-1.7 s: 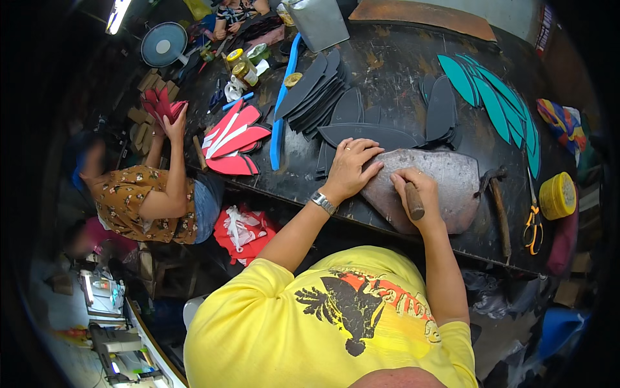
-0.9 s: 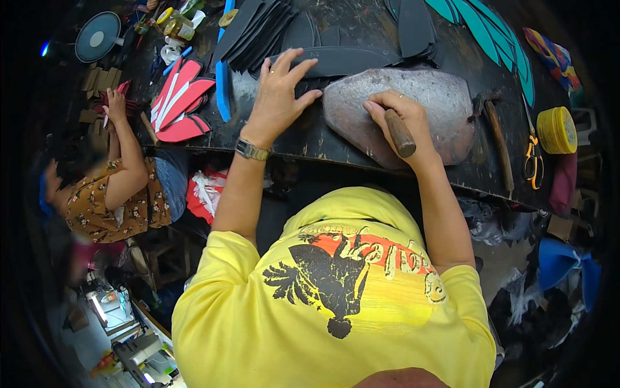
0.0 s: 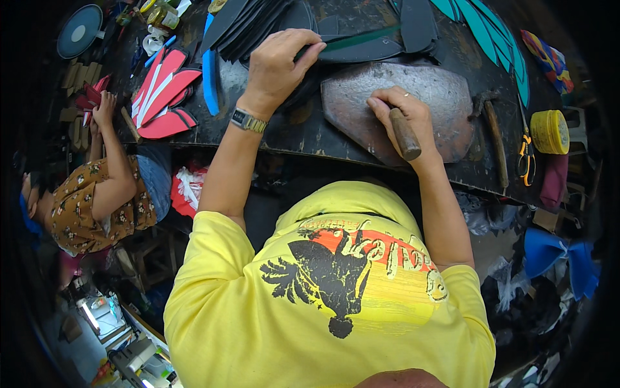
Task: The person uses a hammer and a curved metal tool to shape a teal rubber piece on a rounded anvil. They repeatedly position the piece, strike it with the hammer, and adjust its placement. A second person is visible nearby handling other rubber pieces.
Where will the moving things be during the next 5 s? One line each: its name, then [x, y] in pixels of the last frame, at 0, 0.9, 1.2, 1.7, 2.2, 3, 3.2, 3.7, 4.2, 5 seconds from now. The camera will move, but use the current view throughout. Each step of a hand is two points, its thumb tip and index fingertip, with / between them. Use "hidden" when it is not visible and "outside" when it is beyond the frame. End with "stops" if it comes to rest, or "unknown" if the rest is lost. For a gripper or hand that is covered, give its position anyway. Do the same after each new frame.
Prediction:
wooden-handled awl: [403, 132] [437, 137] [539, 155] [446, 117] [449, 125] [448, 136] [448, 137] [429, 150] [441, 144] [438, 146]
teal and black rubber piece: [356, 41] [341, 79] [417, 118] [411, 124] [409, 129] stops
left hand: [323, 48]/[318, 40] [310, 89]/[314, 79] [387, 109]/[385, 100] [392, 116]/[394, 103] [391, 128]/[398, 118] [390, 129]/[395, 120] [390, 128]/[396, 119] [386, 137]/[387, 126] stops
right hand: [372, 102]/[374, 98] [400, 117]/[404, 114] [525, 100]/[501, 101] [409, 102]/[416, 105] [425, 110]/[421, 106] [419, 124]/[426, 123] [419, 124]/[426, 123] [405, 128]/[411, 131] [414, 128]/[420, 128] [412, 131]/[417, 130]

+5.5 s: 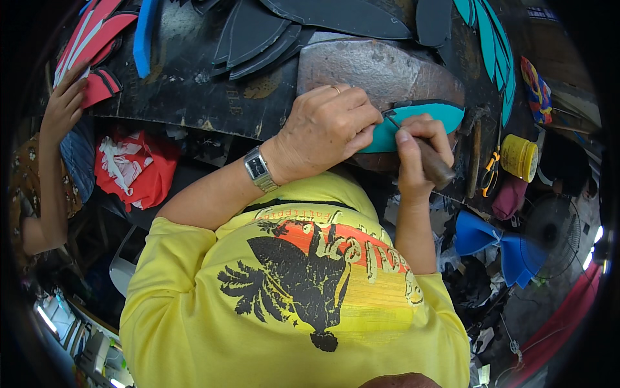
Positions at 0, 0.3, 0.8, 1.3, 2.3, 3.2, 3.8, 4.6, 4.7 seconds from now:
wooden-handled awl: [427, 158] [422, 160] [412, 147] [424, 147] [423, 147] [422, 150] [426, 149] [411, 160] [412, 160]
left hand: [367, 127]/[372, 120] [368, 129]/[372, 118] [359, 117]/[362, 103] [361, 119]/[365, 108] [359, 122]/[363, 109] [356, 125]/[363, 113] [352, 129]/[357, 118] [349, 140]/[353, 127] [348, 142]/[351, 129]
right hand: [398, 133]/[406, 132] [393, 132]/[400, 134] [385, 117]/[392, 120] [392, 120]/[400, 121] [389, 121]/[398, 121] [390, 125]/[397, 124] [391, 127]/[397, 124] [377, 135]/[385, 136] [377, 135]/[386, 136]

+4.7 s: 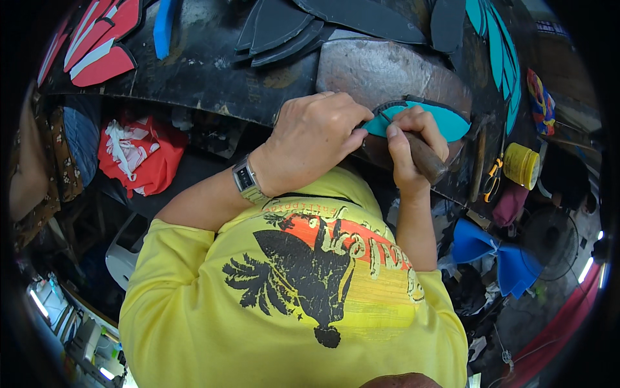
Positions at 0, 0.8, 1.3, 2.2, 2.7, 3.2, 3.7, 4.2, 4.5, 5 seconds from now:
wooden-handled awl: [420, 154] [421, 147] [421, 148] [428, 141] [480, 160] [437, 203] [422, 181] [458, 207] [472, 207] [475, 156]
hammer: [480, 155] [480, 155] [480, 155] [480, 155] [483, 136] [427, 141] [418, 136] [479, 151] [490, 163] [493, 148]
teal and black rubber piece: [411, 119] [420, 122] [424, 124] [441, 134] [425, 127] [423, 126] [422, 128] [422, 128] [424, 132] [447, 140]
left hand: [360, 133]/[364, 121] [361, 127]/[367, 115] [353, 132]/[361, 123] [329, 142]/[358, 124] [372, 178]/[399, 132] [363, 175]/[388, 129] [364, 178]/[395, 126] [368, 181]/[397, 126] [367, 181]/[396, 128] [376, 164]/[407, 130]
right hand: [389, 129]/[397, 130] [389, 127]/[397, 127] [388, 129]/[395, 128] [402, 129]/[403, 121] [476, 146]/[487, 147] [415, 165]/[433, 143] [412, 159]/[424, 132] [435, 155]/[455, 130] [451, 155]/[483, 126] [470, 141]/[486, 132]

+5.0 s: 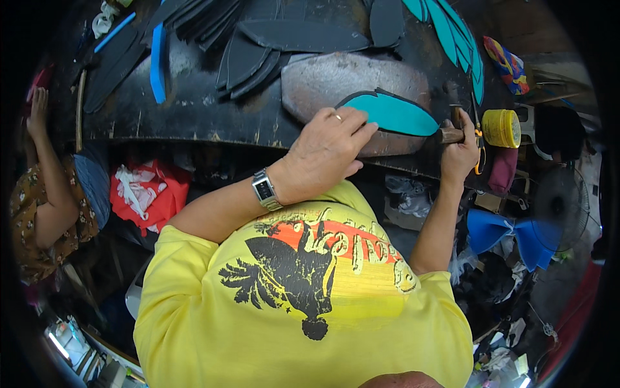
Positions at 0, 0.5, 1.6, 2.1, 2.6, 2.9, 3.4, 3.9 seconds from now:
wooden-handled awl: [451, 136] [444, 125] [440, 123] [439, 122] [468, 146] [426, 121] [409, 133] [399, 147]
teal and black rubber piece: [387, 113] [389, 136] [418, 49] stops
teal and black rubber piece: [304, 36] [304, 36] [314, 37] [318, 33] [374, 101] [369, 122] [362, 131] [365, 133]
left hand: [355, 165]/[373, 127] [360, 163]/[378, 136] [266, 54]/[276, 16] [275, 48]/[278, 35] [342, 71]/[346, 66] [348, 103]/[348, 95] [339, 121]/[342, 110] [339, 132]/[347, 124]
right hand: [443, 124]/[455, 110] [442, 102]/[452, 95] [437, 102]/[446, 94] [437, 103]/[445, 95] [471, 115]/[470, 101] [419, 98]/[391, 83] [372, 106]/[384, 101] [370, 129]/[379, 125]

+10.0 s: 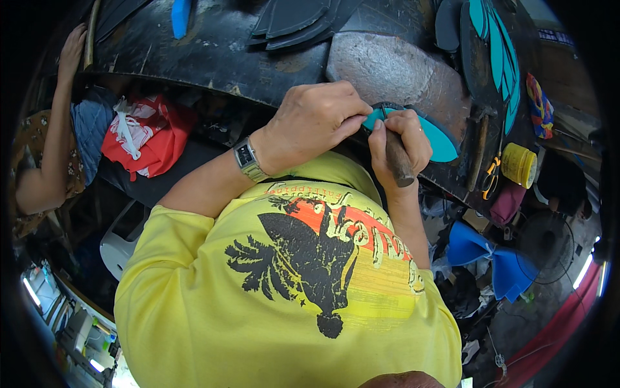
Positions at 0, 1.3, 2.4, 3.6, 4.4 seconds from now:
wooden-handled awl: [396, 155] [406, 153] [400, 148] [405, 153] [430, 146]
left hand: [358, 120]/[366, 110] [362, 118]/[365, 109] [364, 113]/[363, 104] [355, 118]/[365, 106] [344, 133]/[367, 106]
right hand: [377, 123]/[386, 127] [377, 126]/[389, 128] [379, 115]/[391, 123] [376, 122]/[386, 125] [403, 119]/[410, 116]

